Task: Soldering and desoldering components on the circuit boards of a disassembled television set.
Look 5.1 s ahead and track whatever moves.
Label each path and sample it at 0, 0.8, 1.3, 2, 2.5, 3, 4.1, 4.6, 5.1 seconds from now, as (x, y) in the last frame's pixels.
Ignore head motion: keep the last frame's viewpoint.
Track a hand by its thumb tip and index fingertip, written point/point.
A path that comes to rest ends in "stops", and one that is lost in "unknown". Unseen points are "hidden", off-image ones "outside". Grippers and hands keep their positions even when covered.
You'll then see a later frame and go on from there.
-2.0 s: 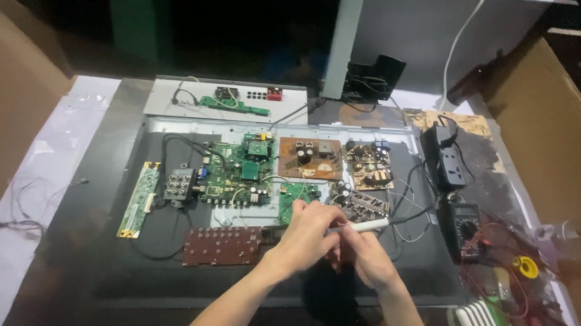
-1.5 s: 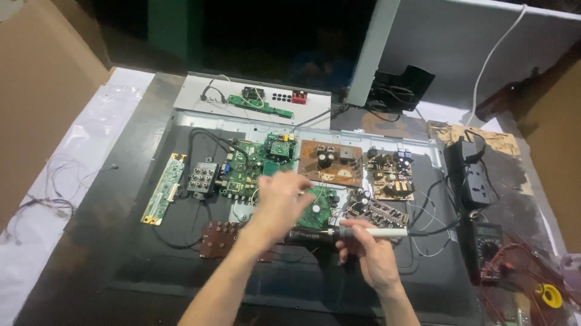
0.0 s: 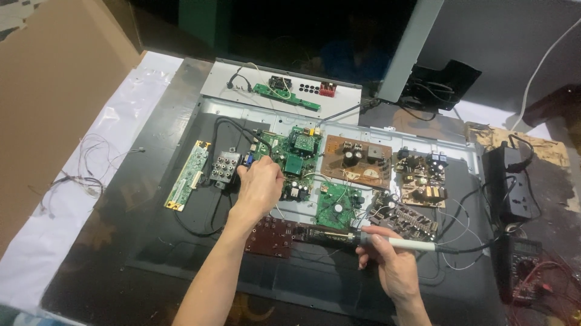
white-handled soldering iron: (377, 241) (367, 236) (371, 237) (370, 238) (371, 238) (436, 204) (415, 199) (414, 202) (412, 205)
thin white wire: (317, 176) (317, 176) (324, 179) (330, 181) (333, 183) (314, 176) (318, 170) stops
left hand: (274, 178)/(279, 188) (275, 177)/(276, 176) (320, 181)/(319, 178) (320, 178)/(316, 184) (321, 178)/(318, 183) (360, 178)/(360, 175) (354, 174)/(356, 176) (354, 176)/(357, 180) (356, 177)/(359, 180)
right hand: (374, 237)/(363, 231) (363, 233)/(353, 227) (365, 233)/(355, 228) (365, 234)/(354, 228) (366, 235)/(356, 229) (428, 194)/(418, 186) (402, 191)/(403, 184) (401, 191)/(401, 185) (401, 192)/(401, 189)

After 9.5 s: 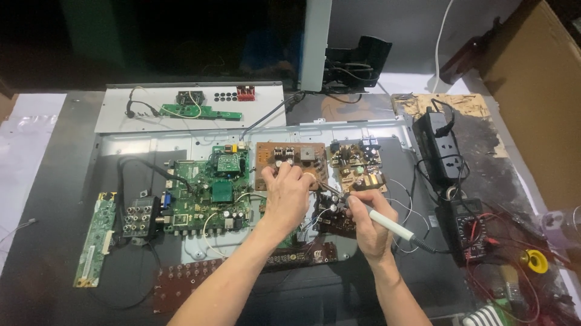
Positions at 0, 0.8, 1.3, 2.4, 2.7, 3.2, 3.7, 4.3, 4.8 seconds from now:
thin white wire: (256, 194) (257, 194) (257, 194) (256, 195) (256, 194) (256, 195) (254, 194) (244, 196) (236, 206)
left hand: (305, 187)/(309, 186) (304, 187)/(310, 185) (305, 186)/(309, 185) (306, 187)/(309, 187) (306, 189)/(310, 186) (307, 190)/(310, 187) (308, 190)/(311, 186) (296, 187)/(303, 188) (288, 194)/(287, 200)

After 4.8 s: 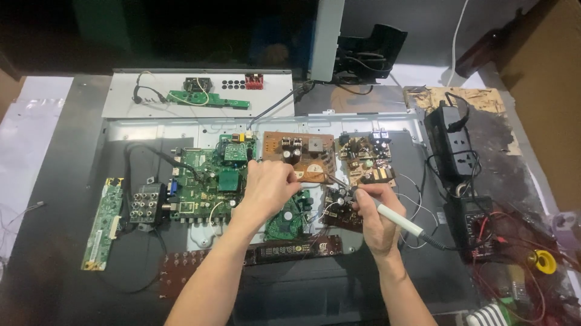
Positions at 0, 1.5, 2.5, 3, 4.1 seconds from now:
white-handled soldering iron: (372, 203) (395, 207) (386, 206) (383, 205) (372, 204)
thin white wire: (242, 196) (304, 185) (257, 184) stops
left hand: (295, 185)/(294, 191) (304, 169)/(299, 170) (318, 195)/(319, 196) (318, 183)/(316, 190) (308, 206)/(305, 209)
right hand: (359, 190)/(358, 189) (386, 188)/(380, 186) (374, 187)/(369, 185) (369, 187)/(365, 187) (359, 189)/(359, 187)

